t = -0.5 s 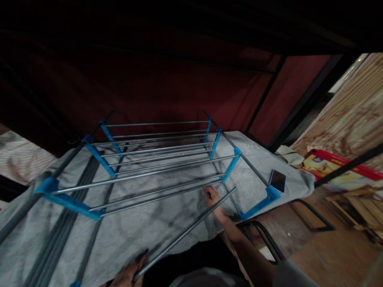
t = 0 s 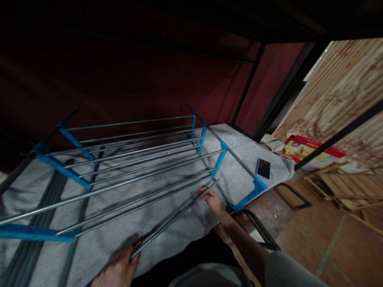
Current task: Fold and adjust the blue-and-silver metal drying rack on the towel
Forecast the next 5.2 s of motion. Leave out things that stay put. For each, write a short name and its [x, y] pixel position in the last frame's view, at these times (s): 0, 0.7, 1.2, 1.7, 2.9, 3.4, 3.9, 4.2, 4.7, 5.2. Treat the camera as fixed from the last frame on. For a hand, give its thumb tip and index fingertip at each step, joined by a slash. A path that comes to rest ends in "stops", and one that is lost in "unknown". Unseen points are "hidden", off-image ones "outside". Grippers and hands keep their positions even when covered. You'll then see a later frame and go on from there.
silver metal rod: [171, 221] [173, 215] [171, 216] [169, 218] [166, 218] [167, 211] [168, 209] [166, 210] [164, 209] [161, 206]

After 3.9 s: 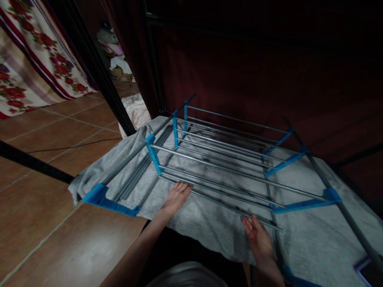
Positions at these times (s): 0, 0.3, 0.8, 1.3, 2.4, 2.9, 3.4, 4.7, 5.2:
silver metal rod: [214, 200] [213, 200] [213, 198] [213, 195] [221, 191] stops
right hand: [252, 219]/[250, 219] [253, 216]/[251, 219] [253, 213]/[252, 217] [259, 207]/[257, 215] [268, 196]/[266, 195] [269, 195]/[267, 198] [270, 195]/[266, 198] [273, 199]/[267, 197] [274, 198]/[268, 198]

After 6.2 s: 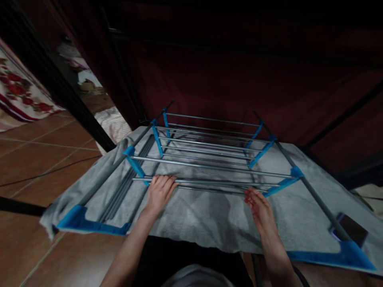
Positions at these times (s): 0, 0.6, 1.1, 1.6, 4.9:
right hand: [251, 194]/[250, 191] [248, 194]/[247, 191] [242, 195]/[238, 187] [228, 185]/[222, 178] [262, 184]/[262, 189]

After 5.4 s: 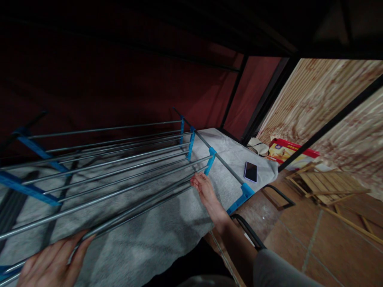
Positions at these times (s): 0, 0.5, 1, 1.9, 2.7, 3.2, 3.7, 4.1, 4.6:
silver metal rod: [150, 202] [144, 199] [135, 203] [134, 208] [137, 204] [134, 207] [139, 203] stops
right hand: [195, 174]/[197, 179] [195, 173]/[196, 177] [192, 175]/[193, 175] [192, 177]/[195, 177] [182, 191]/[181, 191] [164, 199]/[157, 193] [166, 196]/[158, 192] stops

